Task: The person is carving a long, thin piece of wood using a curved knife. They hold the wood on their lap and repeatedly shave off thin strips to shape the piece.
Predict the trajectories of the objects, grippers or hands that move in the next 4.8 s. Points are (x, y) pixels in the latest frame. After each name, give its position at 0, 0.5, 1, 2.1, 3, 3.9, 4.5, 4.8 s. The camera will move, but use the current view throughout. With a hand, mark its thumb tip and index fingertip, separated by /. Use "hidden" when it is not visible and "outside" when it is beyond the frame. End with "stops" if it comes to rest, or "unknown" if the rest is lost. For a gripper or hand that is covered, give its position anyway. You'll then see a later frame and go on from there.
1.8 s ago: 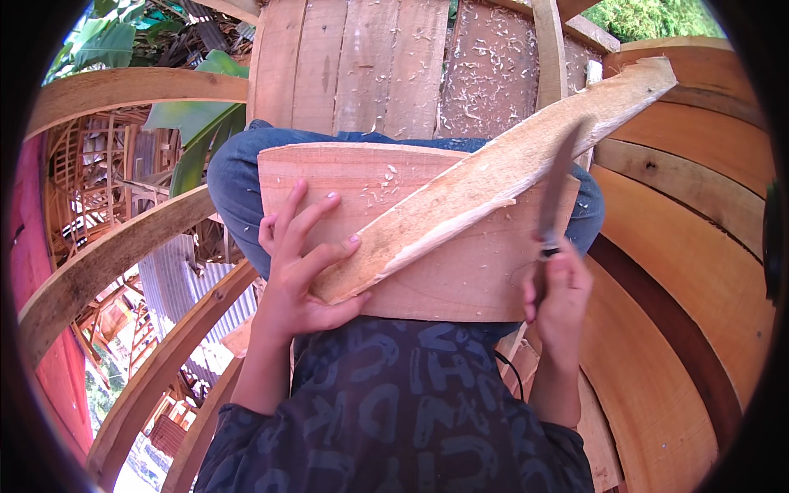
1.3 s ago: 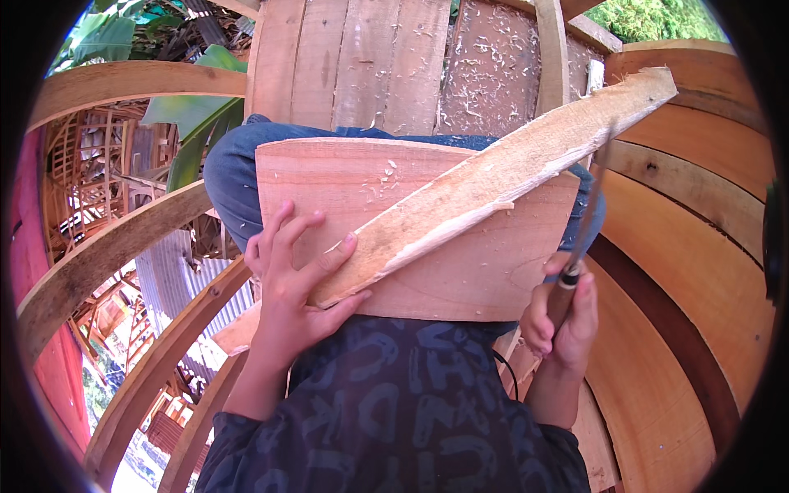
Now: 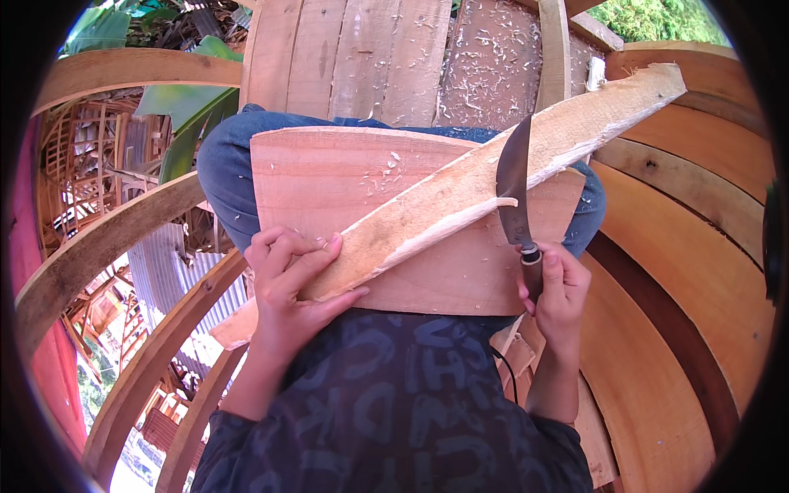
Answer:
long wooden slat: (459, 194) (456, 193) (455, 190) (454, 195) hidden (449, 195) (446, 198) (440, 207)
curved knife: (519, 226) (512, 228) (601, 215) (507, 235) (504, 235) (494, 249) (480, 257) (617, 270)
right hand: (558, 245)/(522, 245) (537, 249)/(498, 261) (601, 239)/(556, 237) (515, 270)/(488, 265) (521, 263)/(486, 274) (519, 271)/(473, 299) (489, 303)/(463, 301) (616, 302)/(581, 290)

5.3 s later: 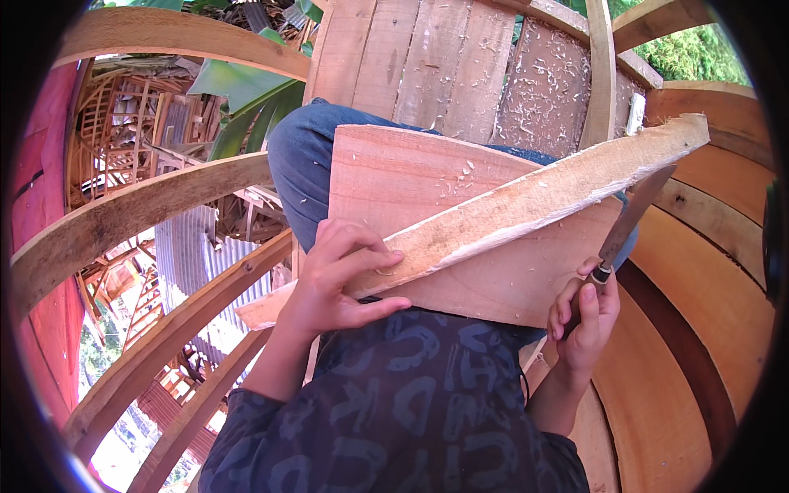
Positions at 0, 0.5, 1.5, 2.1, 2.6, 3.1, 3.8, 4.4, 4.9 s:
long wooden slat: (489, 218) (494, 214) (482, 228) (507, 210) (516, 214) (512, 217) (520, 215) (527, 212) (527, 214)
curved knife: (613, 249) (591, 243) (601, 264) (533, 275) (514, 276) (651, 239) (516, 285) (549, 254) (688, 241)
left hand: (402, 294)/(395, 262) (384, 296)/(375, 277) (574, 425)/(583, 409) (380, 293)/(372, 245) (410, 310)/(393, 266) (413, 307)/(395, 263) (421, 309)/(403, 267) (439, 307)/(414, 267) (430, 309)/(408, 273)
right hand: (590, 283)/(580, 267) (564, 280)/(562, 266) (575, 287)/(577, 276) (528, 295)/(537, 302) (511, 289)/(542, 312) (639, 254)/(634, 279) (507, 298)/(537, 320) (544, 268)/(573, 293) (677, 252)/(668, 292)

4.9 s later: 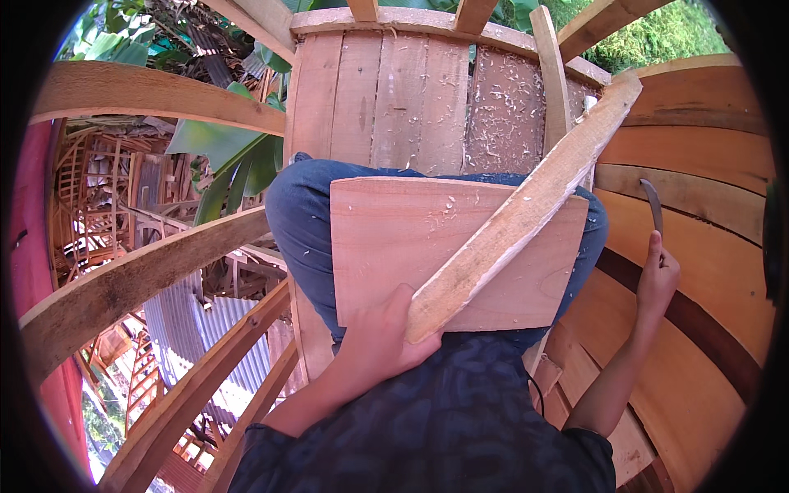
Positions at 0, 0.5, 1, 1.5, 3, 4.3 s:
long wooden slat: (505, 230) (501, 195) (528, 206) (539, 220) (561, 193) (546, 204)
curved knife: (656, 216) (512, 268) (511, 297) (666, 181) (596, 258) (522, 295)
left hand: (436, 331)/(410, 303) (451, 333)/(436, 286) (455, 344)/(434, 303) (442, 366)/(417, 329) (460, 360)/(430, 294) (437, 388)/(474, 337)
right hand: (648, 229)/(648, 266) (513, 272)/(558, 279) (521, 305)/(564, 303) (655, 200)/(647, 238) (535, 294)/(538, 219) (520, 303)/(568, 287)

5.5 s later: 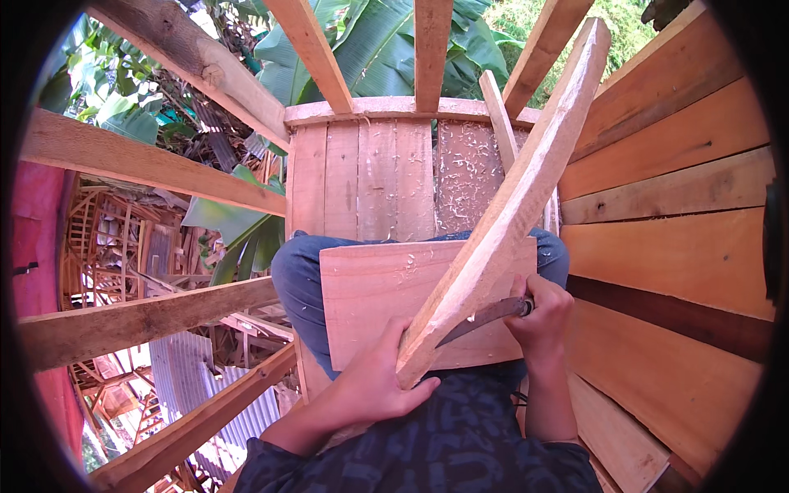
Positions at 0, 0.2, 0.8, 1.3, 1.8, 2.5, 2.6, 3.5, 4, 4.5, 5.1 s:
long wooden slat: (499, 234) (530, 257) (488, 215) (513, 222) (494, 231) (503, 228) (526, 243) (509, 237) (486, 237) (487, 249) (499, 238)
curved knife: (493, 312) (639, 231) (488, 295) (540, 279) (495, 288) (591, 201) (620, 206) (639, 213) (557, 227) (491, 293) (472, 308)
left hand: (437, 382)/(419, 325) (438, 398)/(424, 344) (438, 371)/(415, 312) (437, 371)/(414, 321) (432, 350)/(418, 309) (424, 358)/(410, 322) (425, 362)/(412, 328) (429, 352)/(410, 320) (432, 346)/(410, 312) stops
right hand: (520, 275)/(532, 299) (609, 226)/(606, 260) (479, 295)/(524, 288) (539, 288)/(508, 308) (493, 297)/(480, 302) (583, 223)/(592, 259) (609, 223)/(613, 260) (628, 227)/(621, 265) (556, 249)/(570, 275) (487, 306)/(520, 316) (488, 308)/(523, 315)

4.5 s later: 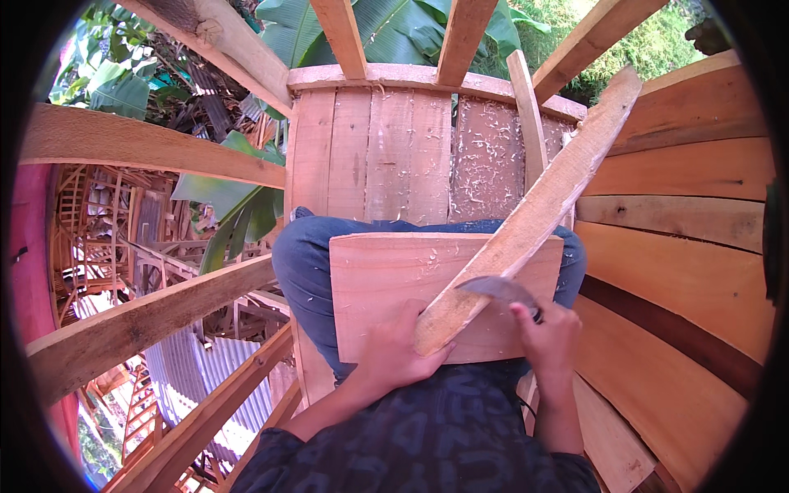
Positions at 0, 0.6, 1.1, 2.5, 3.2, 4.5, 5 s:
long wooden slat: (512, 246) (526, 236) (514, 228) (526, 224) (513, 239) (502, 233) (505, 237)
curved knife: (510, 292) (490, 307) (531, 260) (630, 211) (544, 249) (499, 266) (510, 262)
left hand: (449, 346)/(428, 311) (453, 343)/(432, 310) (448, 339)/(429, 307) (440, 345)/(422, 313) (429, 352)/(415, 318) (443, 338)/(459, 292) (445, 336)/(463, 292)
right hand: (506, 307)/(535, 317) (509, 311)/(539, 317) (531, 269)/(562, 281) (620, 225)/(613, 259) (506, 265)/(502, 252) (498, 280)/(529, 286) (505, 272)/(536, 280)

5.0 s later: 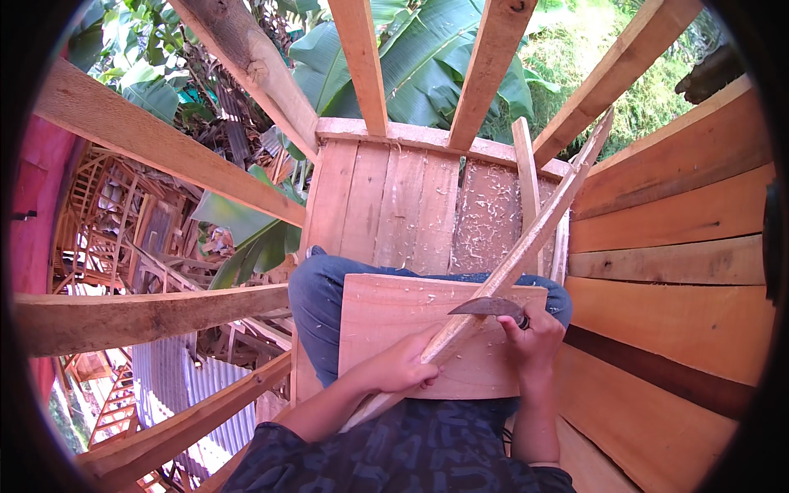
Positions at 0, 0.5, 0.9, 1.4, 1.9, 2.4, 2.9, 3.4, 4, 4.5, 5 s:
curved knife: (499, 308) (474, 325) (493, 307) (462, 335) (460, 328) (470, 328) (488, 308) (485, 308) (493, 317) (539, 288) (456, 344)
left hand: (436, 369)/(456, 333) (436, 371)/(454, 339) (438, 371)/(454, 340) (431, 372)/(451, 343) (431, 373)/(453, 340) (433, 376)/(454, 345) (432, 372)/(454, 341) (433, 374)/(452, 351) (435, 377)/(454, 350) (431, 380)/(454, 347) (429, 378)/(446, 356)
right hand: (494, 316)/(523, 326) (480, 330)/(494, 333) (480, 328)/(492, 336) (462, 345)/(486, 346) (475, 329)/(489, 333) (484, 329)/(497, 336) (472, 335)/(484, 346) (471, 336)/(482, 345) (484, 337)/(488, 346) (500, 323)/(504, 338) (463, 351)/(479, 355)

